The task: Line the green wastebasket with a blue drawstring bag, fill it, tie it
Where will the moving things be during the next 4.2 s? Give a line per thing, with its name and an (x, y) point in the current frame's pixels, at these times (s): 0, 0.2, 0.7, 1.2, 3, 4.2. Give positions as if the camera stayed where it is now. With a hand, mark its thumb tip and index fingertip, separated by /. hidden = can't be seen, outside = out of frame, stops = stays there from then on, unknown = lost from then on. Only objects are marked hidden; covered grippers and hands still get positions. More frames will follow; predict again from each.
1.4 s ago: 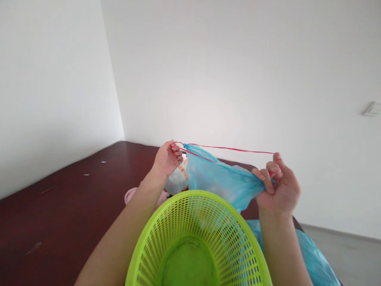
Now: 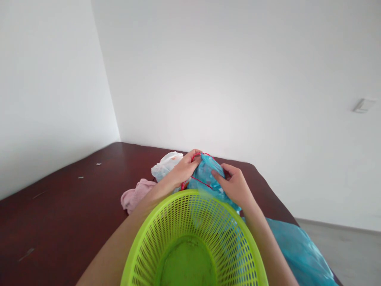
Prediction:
blue drawstring bag: (208, 178) (209, 177) (199, 174) (195, 175) (205, 172) (205, 174)
left hand: (205, 156)/(203, 158) (203, 161)/(198, 158) (173, 157)/(177, 149) (168, 157)/(175, 158) unknown
right hand: (212, 171)/(216, 174) (227, 162)/(238, 173) (224, 167)/(236, 178) (228, 173)/(229, 170) (213, 172)/(212, 165) (250, 159)/(256, 154)

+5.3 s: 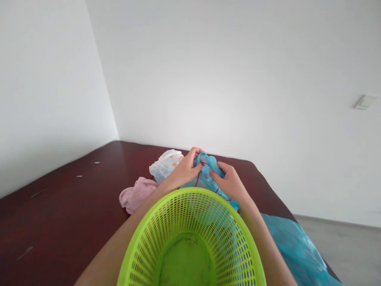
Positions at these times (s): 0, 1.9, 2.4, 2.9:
small knotted white-orange bag: hidden (207, 183) (206, 178) (206, 174)
left hand: (202, 164)/(204, 154) (205, 175)/(208, 176) unknown
right hand: (210, 172)/(214, 175) (219, 168)/(221, 164) (211, 189)/(217, 183) (217, 163)/(216, 168)

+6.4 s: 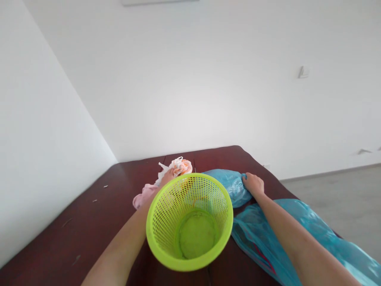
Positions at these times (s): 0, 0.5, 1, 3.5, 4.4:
blue drawstring bag: (229, 185) (229, 186) (230, 186) (279, 268) (266, 193)
right hand: (244, 176)/(246, 179) (244, 176)/(246, 179) (244, 176)/(246, 178) (280, 264)/(280, 233) (244, 188)/(247, 179)

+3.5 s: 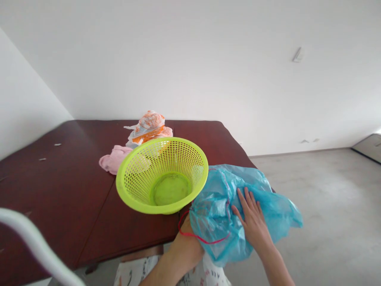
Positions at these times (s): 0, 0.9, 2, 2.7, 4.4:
blue drawstring bag: (232, 211) (235, 163) (234, 164) (236, 158) (229, 158)
blue drawstring bag: (280, 208) (280, 208) (280, 208) (217, 213) hidden
left hand: (220, 229)/(224, 212) (203, 230)/(208, 218) (205, 232)/(208, 220) (219, 235)/(218, 228) unknown
right hand: (233, 208)/(238, 190) (218, 158)/(222, 151) (223, 164)/(218, 164) (210, 151)/(210, 145) (222, 172)/(219, 163)

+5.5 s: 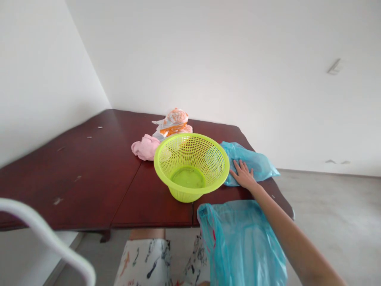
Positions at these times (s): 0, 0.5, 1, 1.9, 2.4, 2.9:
blue drawstring bag: hidden (253, 240) (251, 244) (220, 253) (217, 270) (218, 140)
right hand: (230, 169)/(235, 161) (215, 231)/(230, 248) (218, 228)/(223, 248) (228, 244)/(223, 237) (260, 227)/(246, 221) (377, 17)/outside

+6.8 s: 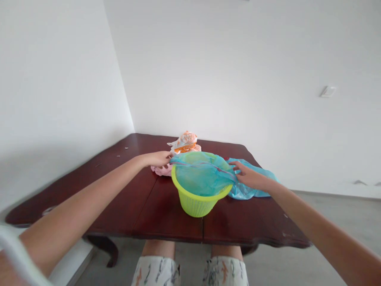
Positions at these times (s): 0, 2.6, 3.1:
blue drawstring bag: (202, 172) (204, 184) (206, 192)
left hand: (181, 160)/(178, 160) (189, 145)/(176, 137) unknown
right hand: (232, 178)/(225, 168) (225, 158)/(223, 162) unknown

